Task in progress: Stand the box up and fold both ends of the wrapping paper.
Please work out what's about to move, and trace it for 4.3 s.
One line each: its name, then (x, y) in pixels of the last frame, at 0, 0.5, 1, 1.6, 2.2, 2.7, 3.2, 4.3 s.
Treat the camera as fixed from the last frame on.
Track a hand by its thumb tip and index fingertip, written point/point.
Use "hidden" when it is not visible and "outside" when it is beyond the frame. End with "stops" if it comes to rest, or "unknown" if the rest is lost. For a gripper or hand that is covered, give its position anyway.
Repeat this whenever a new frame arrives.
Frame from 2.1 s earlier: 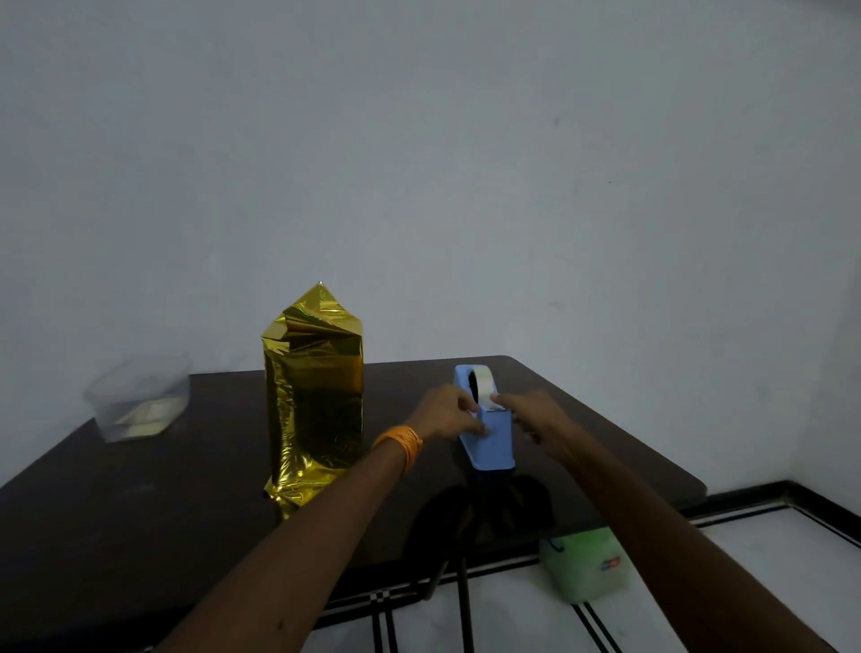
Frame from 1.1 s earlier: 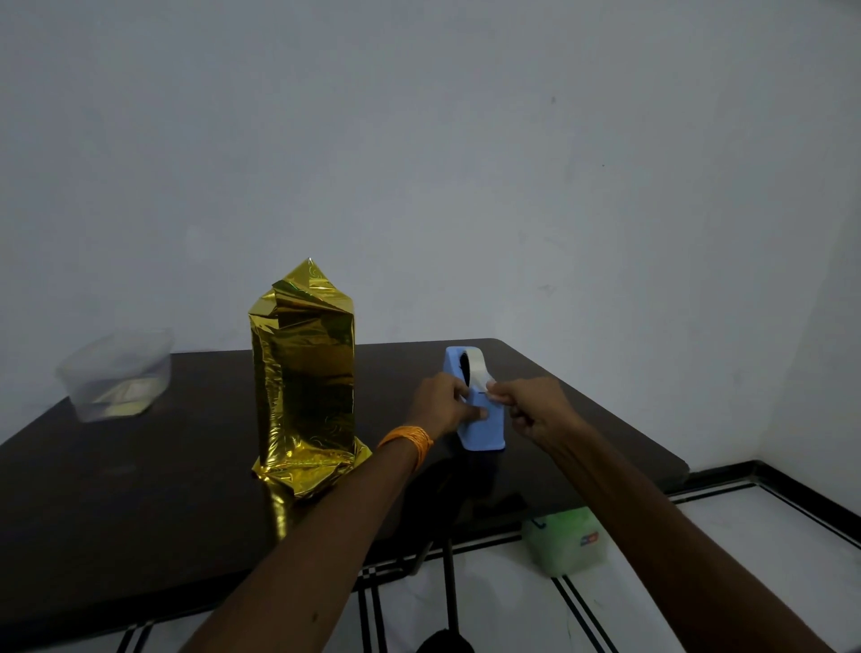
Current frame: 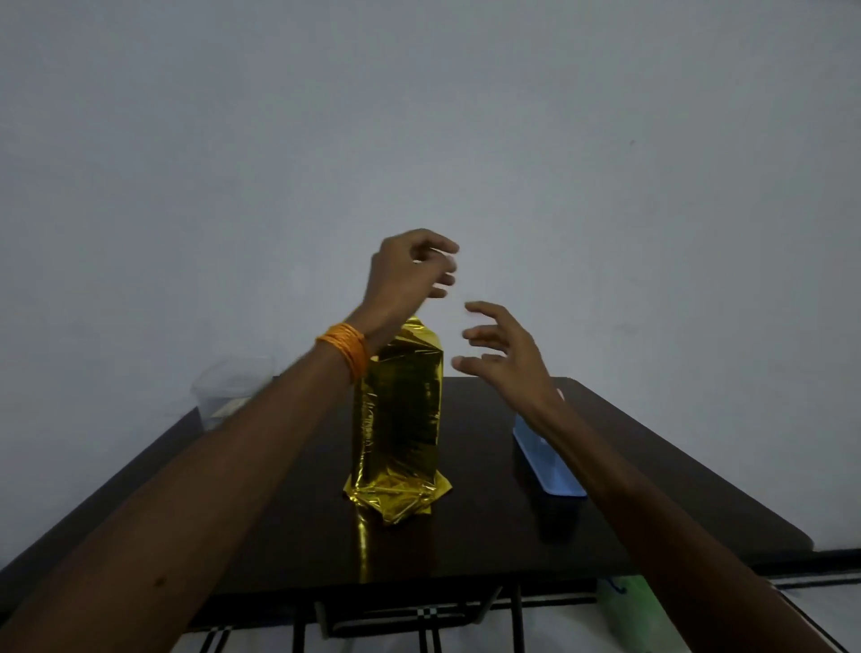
small piece of clear tape: (453, 362) (396, 329) (396, 303) (388, 295) (388, 299) (388, 300) hidden hidden
left hand: (444, 261)/(454, 252) (374, 336)/(380, 330) (384, 305)/(383, 308) (385, 315)/(373, 298) (383, 310)/(380, 300) (375, 313)/(372, 310) (361, 327)/(374, 319) (389, 333)/(375, 339)
right hand: (454, 362)/(467, 311) (394, 327)/(414, 283) (395, 300)/(411, 265) (384, 294)/(406, 263) (388, 298)/(396, 256) (383, 301)/(397, 261) (385, 322)/(400, 289) (412, 339)/(435, 310)

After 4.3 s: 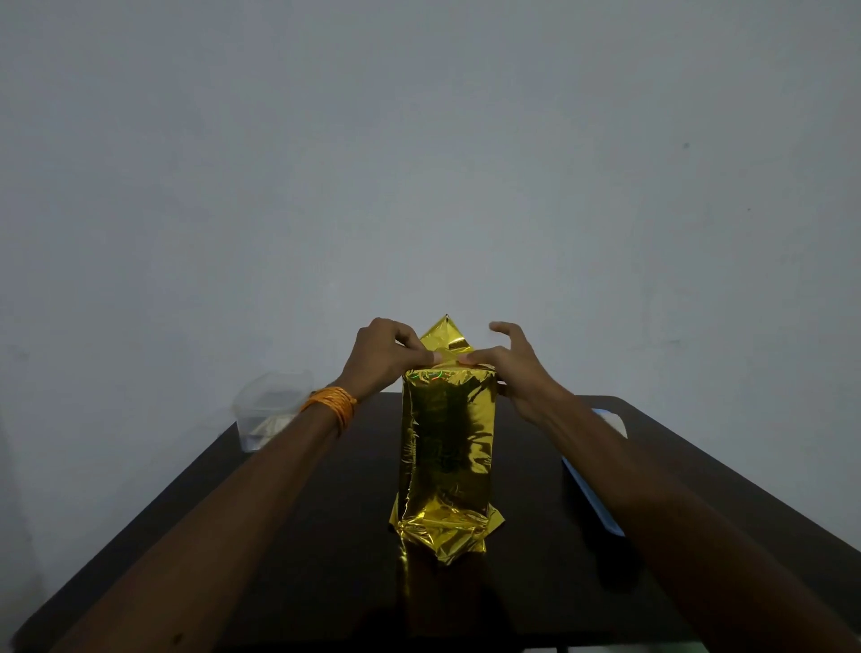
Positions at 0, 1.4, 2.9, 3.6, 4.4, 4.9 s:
small piece of clear tape: hidden (460, 341) (452, 358) hidden hidden hidden
left hand: (441, 355)/(426, 362) (432, 354)/(439, 353) (431, 355)/(437, 353) (421, 327)/(428, 321) (636, 491)/(606, 487) (636, 490)/(607, 484)
right hand: (464, 362)/(486, 329) (461, 337)/(450, 291) (456, 358)/(458, 364) (547, 372)/(537, 382) (632, 458)/(638, 467) (633, 448)/(645, 462)

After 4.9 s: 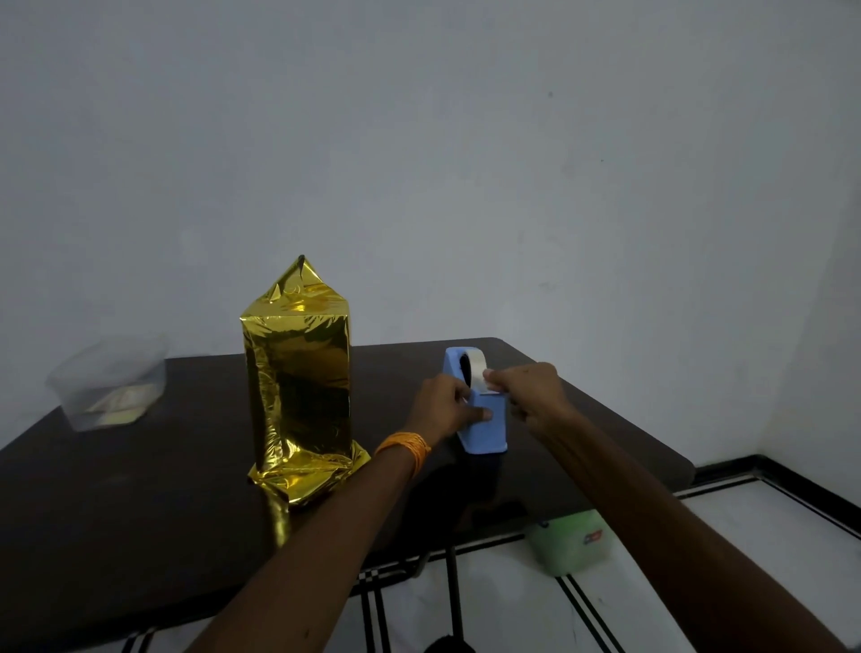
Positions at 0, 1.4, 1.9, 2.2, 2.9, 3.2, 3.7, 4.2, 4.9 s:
small piece of clear tape: hidden (355, 288) (284, 281) (288, 296) (286, 307) hidden hidden hidden hidden
left hand: (491, 414)/(468, 413) (354, 282)/(352, 285) (279, 274)/(269, 276) (287, 292)/(276, 291) (280, 299)/(250, 304) (279, 280)/(253, 290) (268, 299)/(276, 313) (261, 297)/(256, 321) (267, 337)/(275, 305)
right hand: (488, 378)/(496, 388) (391, 270)/(371, 295) (316, 304)/(331, 295) (316, 305)/(327, 298) (319, 306)/(330, 299) (316, 307)/(328, 299) (315, 298)/(335, 288) (265, 332)/(303, 305) (323, 331)/(320, 310)

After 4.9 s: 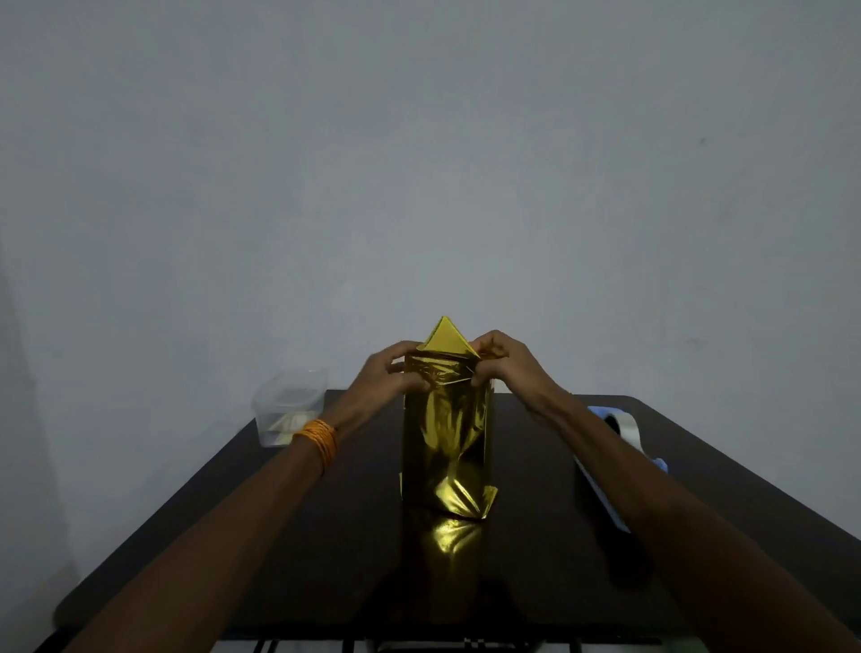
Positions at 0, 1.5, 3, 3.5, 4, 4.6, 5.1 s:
small piece of clear tape: hidden hidden (649, 481) (668, 448) (496, 357) (466, 341) hidden
left hand: (426, 383)/(434, 354) (592, 383)/(589, 390) (641, 484)/(617, 474) (596, 445)/(605, 425) (449, 292)/(457, 277) (440, 346)/(439, 342) (428, 348)/(445, 348)
right hand: (475, 381)/(472, 360) (628, 388)/(622, 389) (651, 484)/(661, 499) (673, 448)/(668, 455) (495, 356)/(505, 314) (466, 339)/(478, 308) (465, 351)/(473, 317)

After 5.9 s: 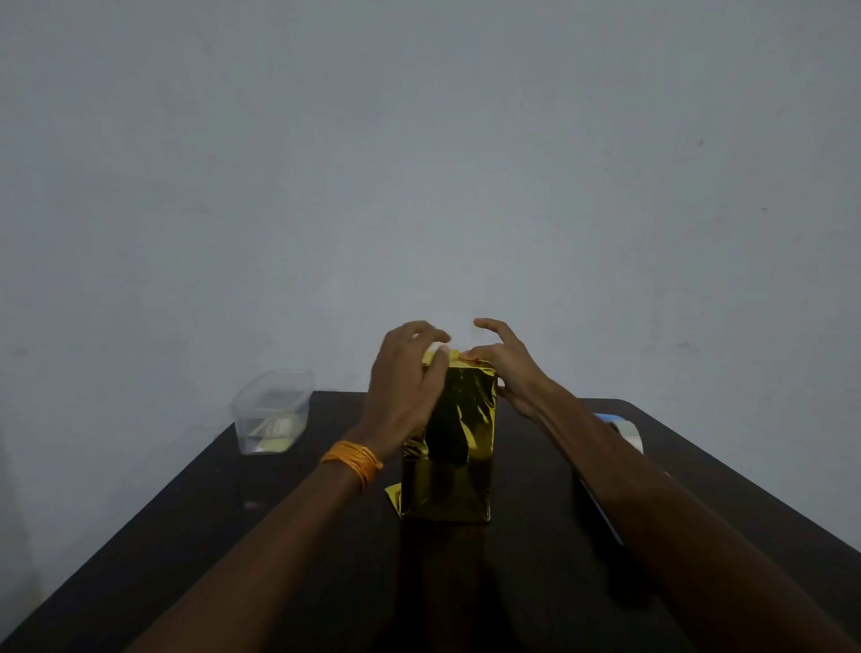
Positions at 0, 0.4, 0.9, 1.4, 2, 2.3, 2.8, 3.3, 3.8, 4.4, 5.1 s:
small piece of clear tape: hidden hidden (470, 339) (450, 337) (446, 349) (448, 355) (451, 353) hidden hidden hidden hidden
left hand: (442, 343)/(447, 339) (476, 370)/(460, 358) (488, 397)/(460, 356) (489, 402)/(459, 358) (486, 400)/(459, 351) (488, 402)/(460, 350) (484, 402)/(460, 345) (482, 383)/(461, 345) (452, 348)/(417, 324) (427, 348)/(430, 330) (424, 425)/(416, 413)
right hand: (463, 355)/(470, 323) (466, 356)/(473, 326) (469, 337)/(477, 322) (450, 328)/(440, 302) (443, 348)/(430, 312) (449, 352)/(429, 316) (449, 349)/(465, 335) (460, 358)/(463, 368) (461, 356)/(466, 365) (464, 354)/(468, 365) (473, 456)/(476, 412)

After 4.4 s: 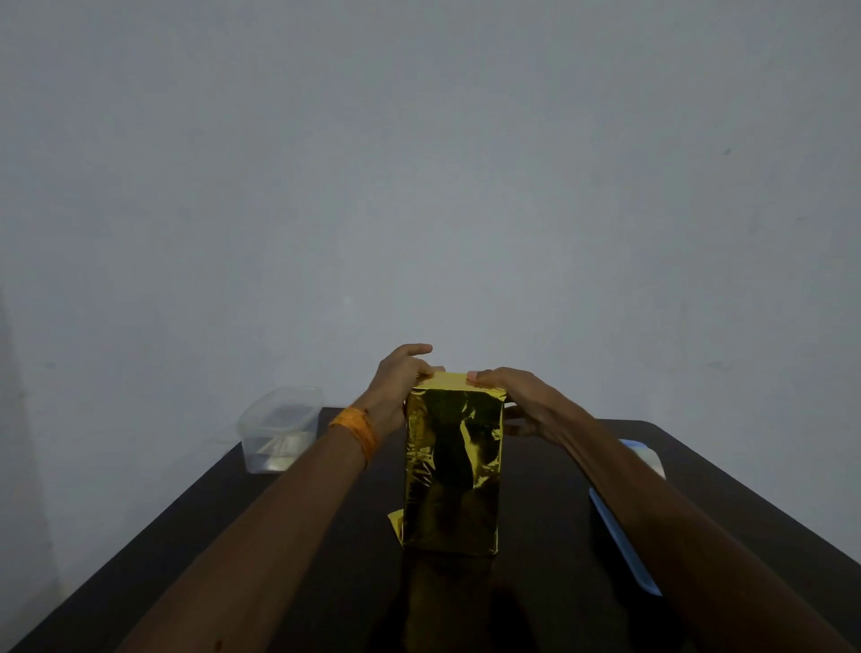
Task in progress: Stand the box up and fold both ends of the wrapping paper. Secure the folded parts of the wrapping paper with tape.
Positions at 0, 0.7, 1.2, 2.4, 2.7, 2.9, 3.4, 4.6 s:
box wrapped in gold foil: (453, 464) (447, 457) (450, 505) (450, 445) stops
left hand: (433, 369)/(437, 350) (424, 451)/(420, 436) (413, 440)/(418, 496) (380, 374)/(406, 425) (394, 399)/(413, 408) (387, 390)/(405, 341) (416, 340)/(425, 348) (522, 347)/(497, 343)
right hand: (471, 375)/(475, 386) (478, 484)/(483, 436) (474, 455)/(472, 488) (482, 435)/(480, 429) (491, 436)/(485, 440) (487, 436)/(490, 429) (487, 473)/(498, 421) (480, 474)/(490, 423)

